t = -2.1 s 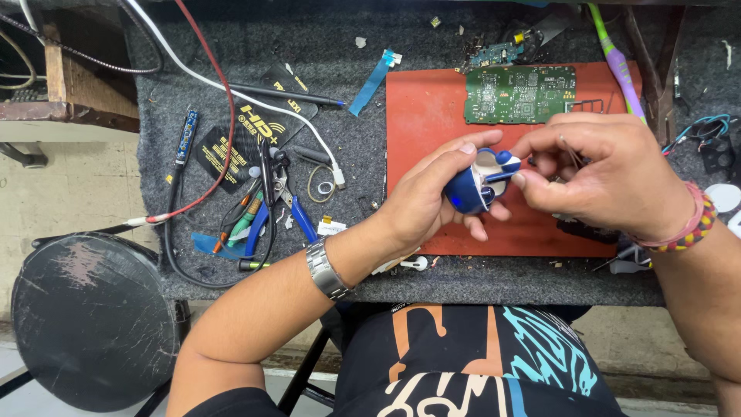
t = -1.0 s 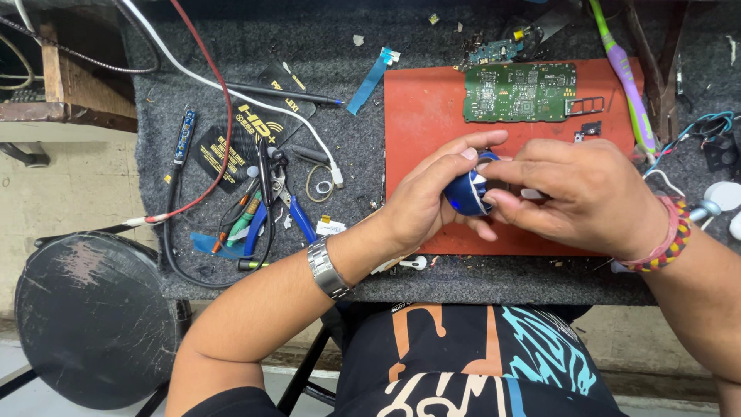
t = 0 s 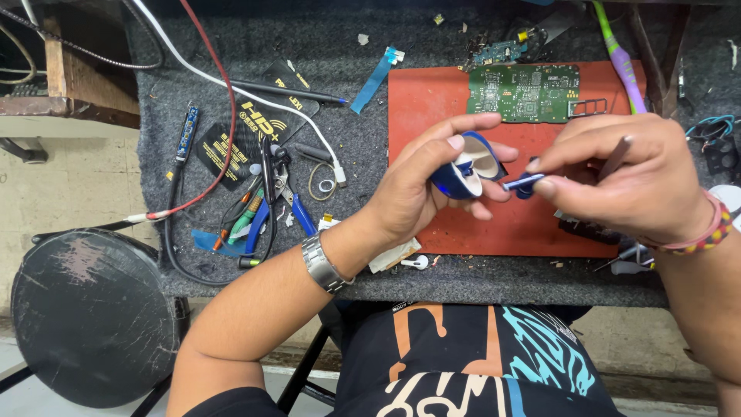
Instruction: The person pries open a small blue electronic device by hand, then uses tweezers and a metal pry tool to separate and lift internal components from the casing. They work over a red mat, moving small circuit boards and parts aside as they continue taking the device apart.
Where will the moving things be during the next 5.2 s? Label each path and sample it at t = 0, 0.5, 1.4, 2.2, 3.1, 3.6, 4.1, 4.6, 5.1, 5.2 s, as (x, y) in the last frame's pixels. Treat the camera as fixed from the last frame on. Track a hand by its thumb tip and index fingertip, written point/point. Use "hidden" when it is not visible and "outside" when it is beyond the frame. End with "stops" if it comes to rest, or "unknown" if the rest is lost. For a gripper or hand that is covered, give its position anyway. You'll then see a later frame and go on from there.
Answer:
blue earbud charging case: (465, 169) (463, 183) (446, 210) (456, 184) (443, 173) (448, 170) (452, 173) stops
blue earbud: (524, 183) (543, 202) (512, 158) hidden (514, 157) stops
metal tweezers: (615, 160) (604, 176) (575, 150) (539, 179) (560, 207) (548, 212) (518, 218) (517, 220) (514, 224) (519, 216)
left hand: (453, 137)/(494, 117) (474, 158)/(508, 144) (443, 159)/(498, 190) (428, 152)/(492, 149) (433, 143)/(467, 126) (440, 146)/(470, 125) stops
right hand: (545, 189)/(542, 171) (564, 193)/(550, 182) (532, 164)/(534, 147) (505, 207)/(506, 188) (509, 215)/(507, 196) (495, 209)/(509, 198) (480, 209)/(481, 203) (482, 210)/(481, 205) (485, 212)/(480, 210) (482, 209)/(481, 204)

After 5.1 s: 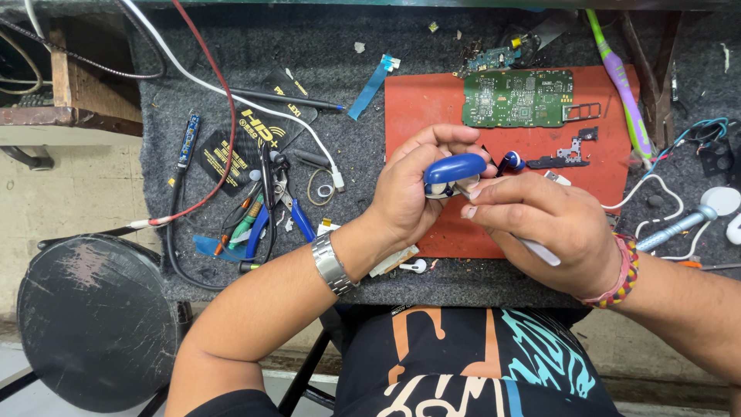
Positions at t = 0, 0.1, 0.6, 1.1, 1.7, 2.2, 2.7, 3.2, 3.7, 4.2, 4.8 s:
metal tweezers: (512, 227) (516, 219) (505, 237) (520, 217) (520, 219) (547, 219) (520, 224) (522, 231) (516, 237) (515, 233) (520, 228)
right hand: (483, 215)/(478, 214) (480, 212)/(478, 207) (482, 219)/(471, 215) (480, 214)/(484, 207) (484, 216)/(482, 208) (498, 214)/(521, 207) (478, 218)/(488, 214) (481, 222)/(486, 221) (476, 225)/(485, 223) (481, 224)/(484, 221) (481, 219)/(487, 217)

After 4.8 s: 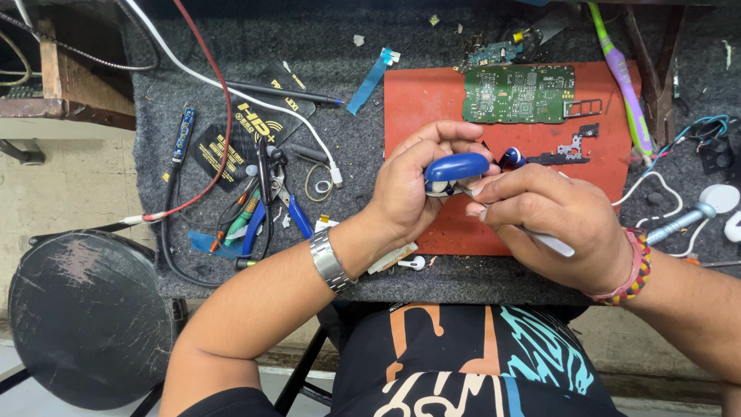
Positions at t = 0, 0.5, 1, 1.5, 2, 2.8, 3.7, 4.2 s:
blue earbud charging case: (455, 173) (458, 176) (460, 176) (461, 177) (460, 176) (425, 145) (449, 163) (454, 168)
blue earbud: (509, 159) (509, 159) (509, 159) (509, 159) (509, 159) (509, 159) (499, 168) (467, 182)
metal tweezers: (519, 225) (525, 216) (525, 218) (521, 224) (518, 227) (515, 158) (519, 173) (509, 214)
left hand: (440, 147)/(475, 130) (444, 150)/(478, 134) (447, 150)/(479, 134) (448, 151)/(480, 133) (446, 151)/(479, 134) (399, 101)/(450, 110) (418, 106)/(475, 134) (423, 110)/(481, 140)
right hand: (480, 216)/(487, 214) (482, 216)/(494, 211) (486, 215)/(494, 213) (487, 218)/(495, 217) (485, 220)/(493, 218) (509, 175)/(511, 152) (508, 182)/(497, 154) (475, 212)/(478, 178)

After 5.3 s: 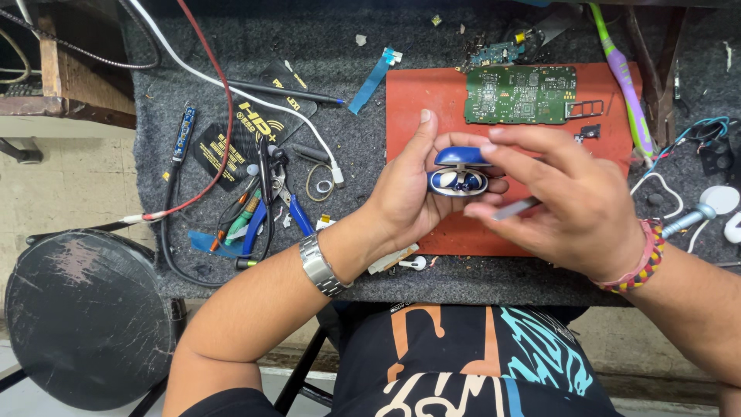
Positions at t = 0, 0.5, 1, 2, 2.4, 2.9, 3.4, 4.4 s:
blue earbud charging case: (460, 171) (458, 175) hidden hidden outside stops
metal tweezers: (518, 207) (495, 203) (500, 192) (508, 174) (490, 195) (493, 189) (577, 171) (533, 98)
large green circuit board: (520, 95) (520, 95) (520, 95) (470, 182) (460, 201) (467, 201) stops
small dark circuit fragment: hidden hidden hidden hidden (456, 69) (472, 69) (510, 163) (463, 127)
left hand: (421, 112)/(487, 145) (426, 117)/(489, 149) (459, 131)/(486, 133) (441, 119)/(441, 107) (455, 104)/(441, 68) (447, 90)/(443, 91) (477, 169)/(483, 176) (442, 135)/(438, 126)
right hand: (478, 210)/(491, 156) (473, 209)/(475, 154) (645, 55)/(683, 14) (508, 201)/(494, 166) (489, 217)/(473, 184) (491, 206)/(485, 176) (522, 182)/(521, 151) (511, 103)/(514, 67)

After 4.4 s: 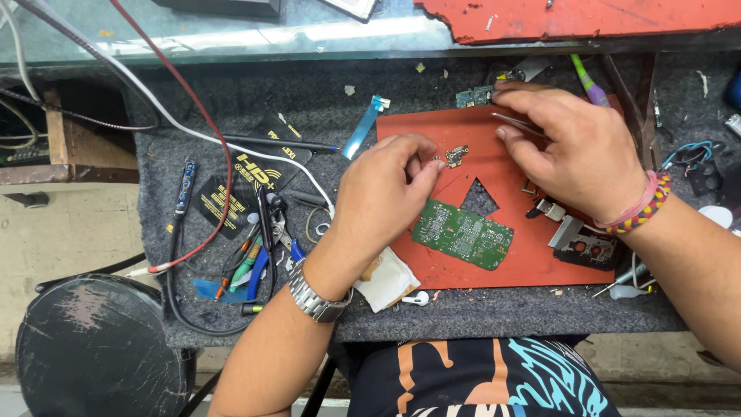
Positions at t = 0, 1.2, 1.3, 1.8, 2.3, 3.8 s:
metal tweezers: (521, 125) (551, 130) (553, 132) (541, 139) (520, 155) (512, 133)
small teal circuit board: (477, 96) (481, 167) (482, 170) (480, 171) (469, 174) (459, 170)
left hand: (436, 164)/(431, 155) (466, 174)/(474, 150) (467, 176)/(477, 151) (466, 176)/(474, 148) (459, 170)/(467, 146) (453, 167)/(460, 141)
right hand: (500, 130)/(500, 97) (515, 168)/(505, 158) (514, 170)/(504, 161) (507, 179)/(495, 164) (491, 192)/(478, 170) (511, 148)/(507, 125)

